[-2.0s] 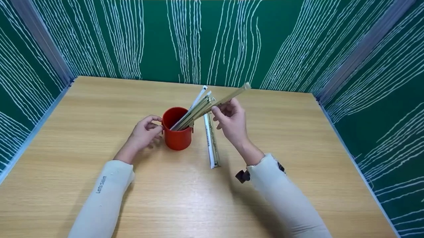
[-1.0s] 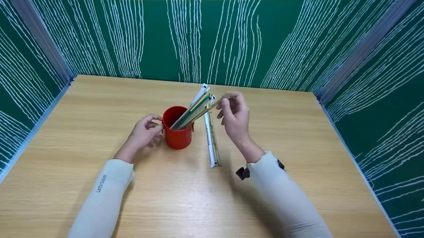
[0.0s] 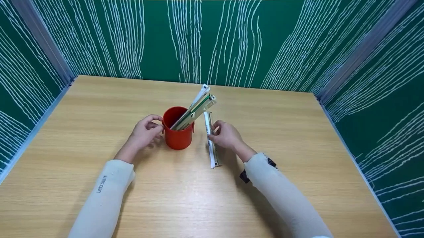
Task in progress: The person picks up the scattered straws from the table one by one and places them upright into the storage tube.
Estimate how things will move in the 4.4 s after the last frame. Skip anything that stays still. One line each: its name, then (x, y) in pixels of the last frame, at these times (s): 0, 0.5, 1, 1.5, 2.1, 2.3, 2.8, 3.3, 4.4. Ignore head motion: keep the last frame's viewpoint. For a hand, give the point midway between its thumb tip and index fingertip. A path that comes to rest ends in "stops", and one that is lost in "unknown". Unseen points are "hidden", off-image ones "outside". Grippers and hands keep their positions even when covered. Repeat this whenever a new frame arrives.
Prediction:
brown paper-wrapped straw: (215, 143) (215, 139) (219, 139) (221, 134) (226, 97) (230, 87) (236, 82) (207, 96) hidden
right hand: (218, 132) (223, 136) (226, 137) (229, 130) (234, 99) (237, 90) (236, 84) (215, 96) (221, 116)

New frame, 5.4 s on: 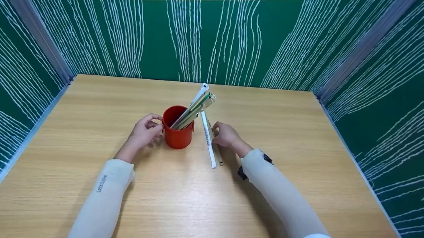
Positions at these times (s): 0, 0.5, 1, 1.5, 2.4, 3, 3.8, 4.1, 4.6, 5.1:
brown paper-wrapped straw: (215, 140) (217, 138) (220, 129) (225, 95) (250, 67) (211, 82) (189, 110) hidden hidden hidden
right hand: (221, 134) (226, 137) (227, 126) (235, 98) (244, 69) (214, 85) (203, 93) (214, 88) (219, 110) (212, 132)

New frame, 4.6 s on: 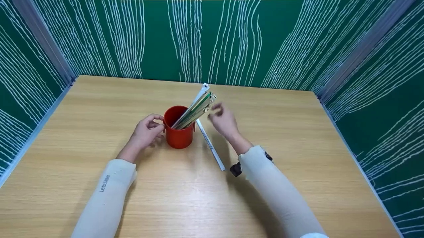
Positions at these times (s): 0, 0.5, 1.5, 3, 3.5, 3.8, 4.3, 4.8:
white paper-wrapped straw: (210, 143) (210, 143) (211, 143) (233, 80) (237, 80) (217, 84) (192, 102) (187, 112)
right hand: (219, 110) (213, 132) (216, 137) (240, 82) (240, 79) (220, 86) (200, 100) (198, 98)

